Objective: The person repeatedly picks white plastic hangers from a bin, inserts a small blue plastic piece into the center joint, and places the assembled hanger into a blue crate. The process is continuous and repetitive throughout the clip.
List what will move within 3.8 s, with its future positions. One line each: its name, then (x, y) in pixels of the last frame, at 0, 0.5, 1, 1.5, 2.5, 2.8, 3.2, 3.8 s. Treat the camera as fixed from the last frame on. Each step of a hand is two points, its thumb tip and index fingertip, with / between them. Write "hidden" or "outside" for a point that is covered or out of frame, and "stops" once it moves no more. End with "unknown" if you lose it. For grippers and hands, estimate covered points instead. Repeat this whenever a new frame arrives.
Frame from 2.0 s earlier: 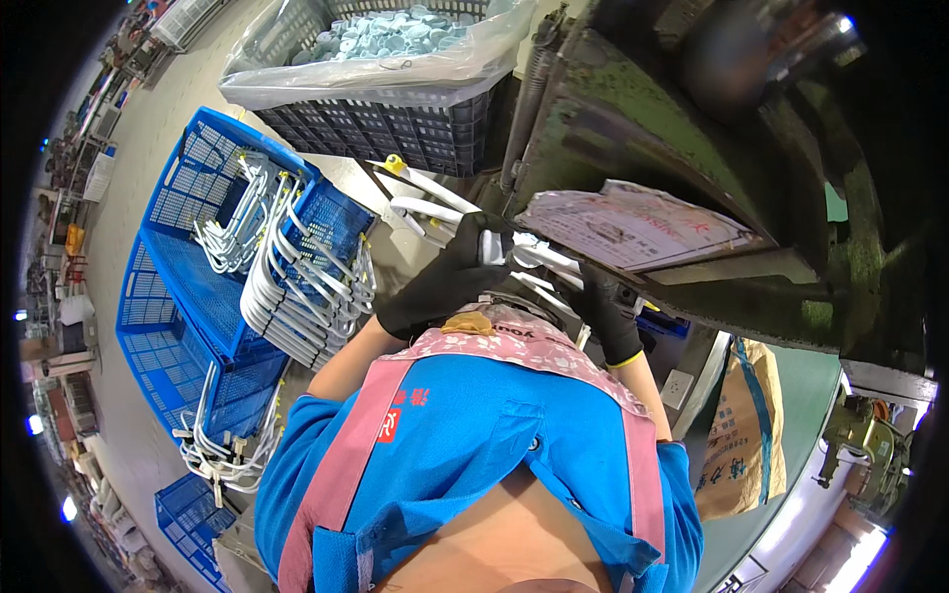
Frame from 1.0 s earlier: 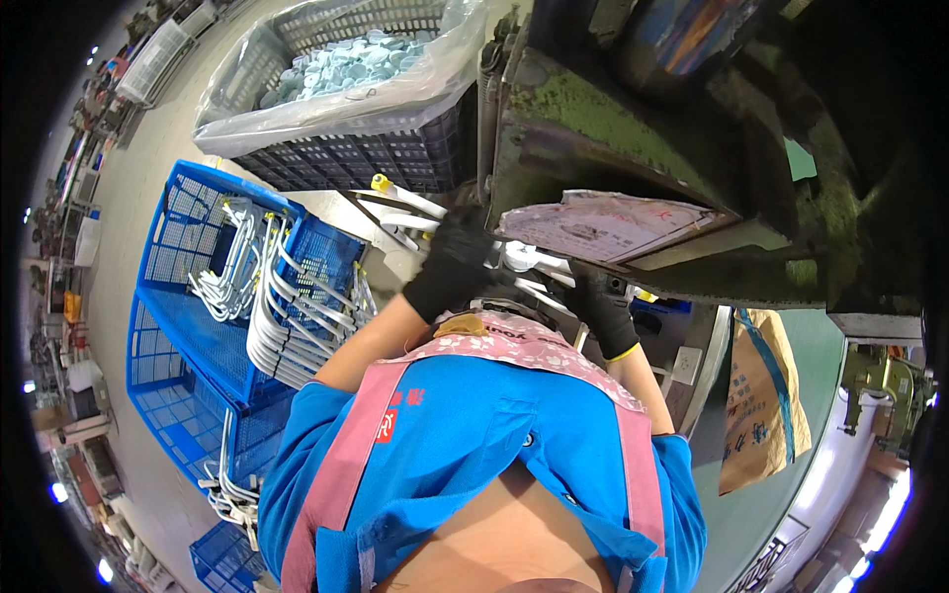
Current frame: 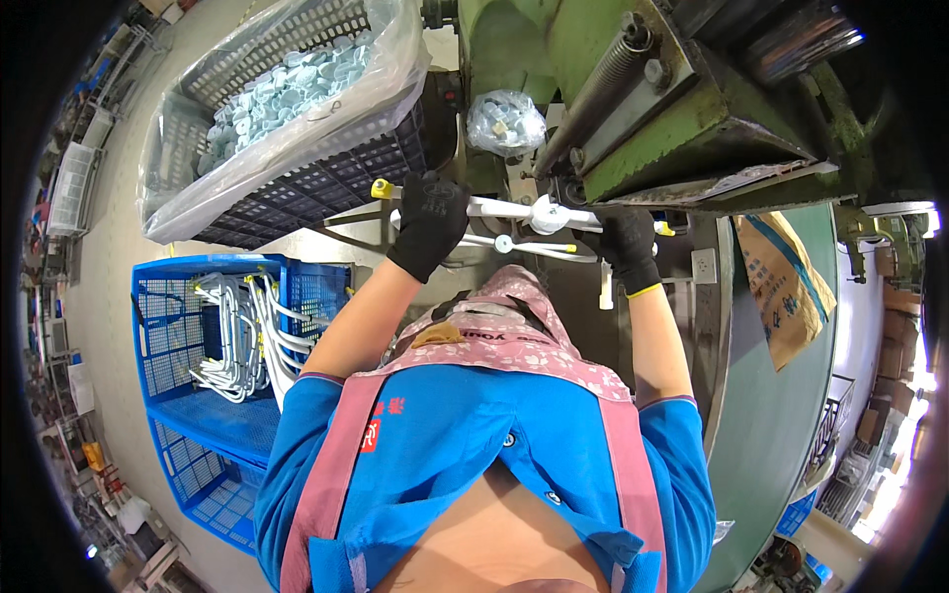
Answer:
white tube frame with yellow tips and round joints: (534, 225) (537, 219) (529, 311) (494, 536) hidden hidden hidden hidden
left hand: (462, 205)/(460, 197) (454, 196)/(464, 175) (501, 308)/(495, 294) (611, 335)/(602, 314) (420, 492)/(411, 486) (409, 491)/(403, 485) (389, 480)/(384, 474) (398, 491)/(396, 485)
right hand: (576, 232)/(587, 212) (587, 225)/(595, 191) (571, 310)/(534, 284) (484, 488)/(447, 484) (475, 567)/(462, 568) (464, 558)/(454, 558) (458, 547)/(449, 547) (453, 533)/(444, 531)

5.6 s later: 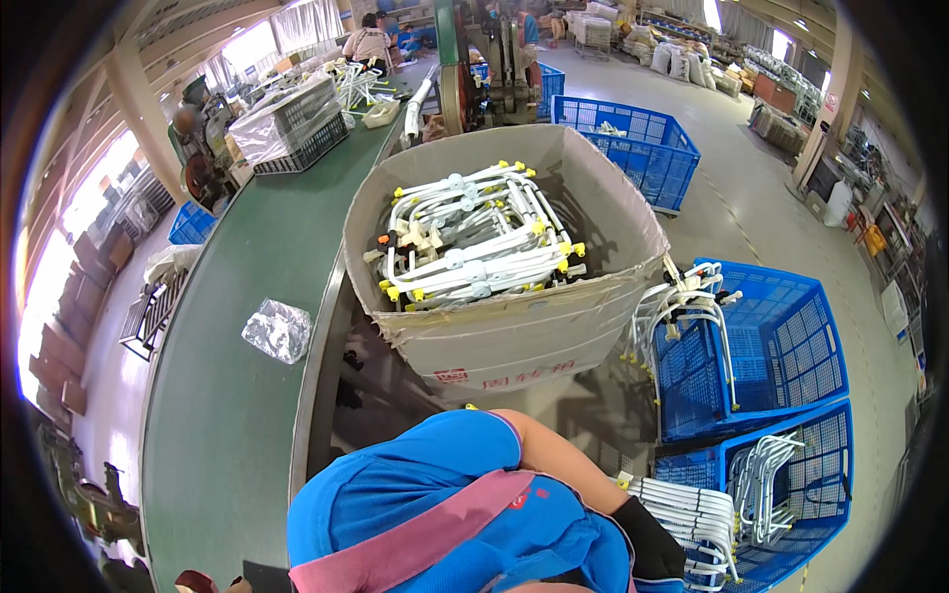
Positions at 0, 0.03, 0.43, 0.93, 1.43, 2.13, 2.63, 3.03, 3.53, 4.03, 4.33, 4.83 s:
white tube frame with yellow tips and round joints: hidden hidden (553, 437) (719, 383) (675, 297) (618, 325) (592, 202) (564, 169) (490, 213) (469, 219) (474, 213) (476, 209)
left hand: (645, 578)/(639, 566) (645, 579)/(639, 566) (637, 551)/(624, 539) (657, 511)/(685, 448) (565, 400)/(577, 354) (365, 142)/(374, 114) (438, 243)/(454, 226) (429, 194)/(429, 209) (386, 224)/(375, 244) (396, 227)/(387, 217) (412, 233)/(393, 211) (415, 227)/(402, 208)
right hand: (590, 470)/(592, 466) (590, 471)/(592, 467) (601, 485)/(604, 481) (737, 434)/(726, 433) (711, 374)/(745, 345) (767, 398)/(754, 412) (733, 288)/(717, 301) (657, 229)/(642, 236) (547, 218)/(536, 226) (494, 244)/(486, 252) (485, 256)/(478, 262) (536, 293)/(531, 296)

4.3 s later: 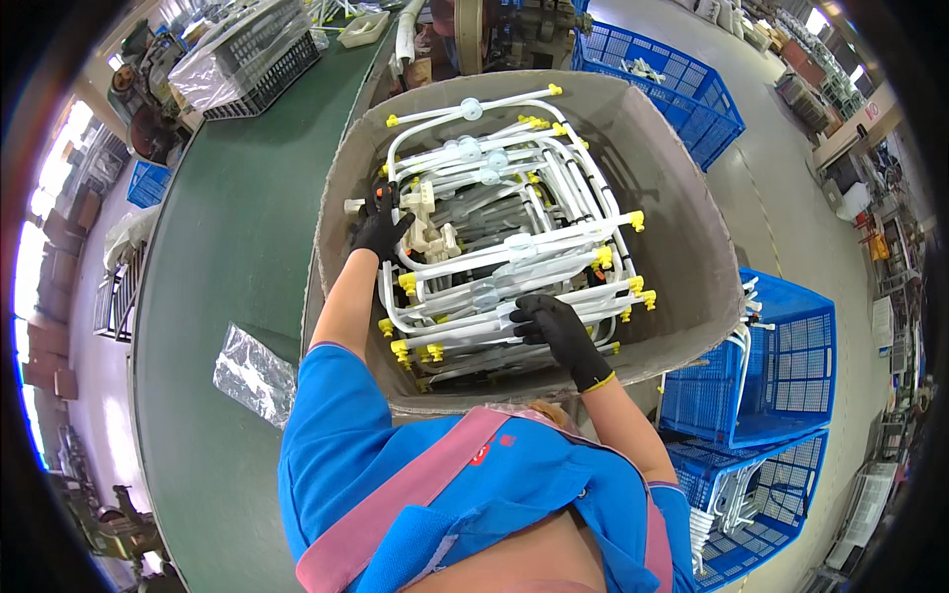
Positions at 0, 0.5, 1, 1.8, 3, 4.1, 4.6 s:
white U-shaped tube with cream and black latch: (708, 313) (708, 313) (708, 313) (708, 313) (711, 331) (743, 484) (741, 481)
left hand: (413, 219)/(385, 185) (418, 215)/(398, 184) (641, 426)/(655, 407) (694, 449)/(694, 442) (741, 307)/(731, 303) (792, 473)/(788, 466) (783, 480)/(783, 471)
right hand: (531, 305)/(519, 307) (599, 381)/(588, 373) (641, 512)/(637, 499) (655, 571)/(653, 564) (709, 518)/(701, 515) (646, 560)/(638, 567) (655, 567)/(644, 566)

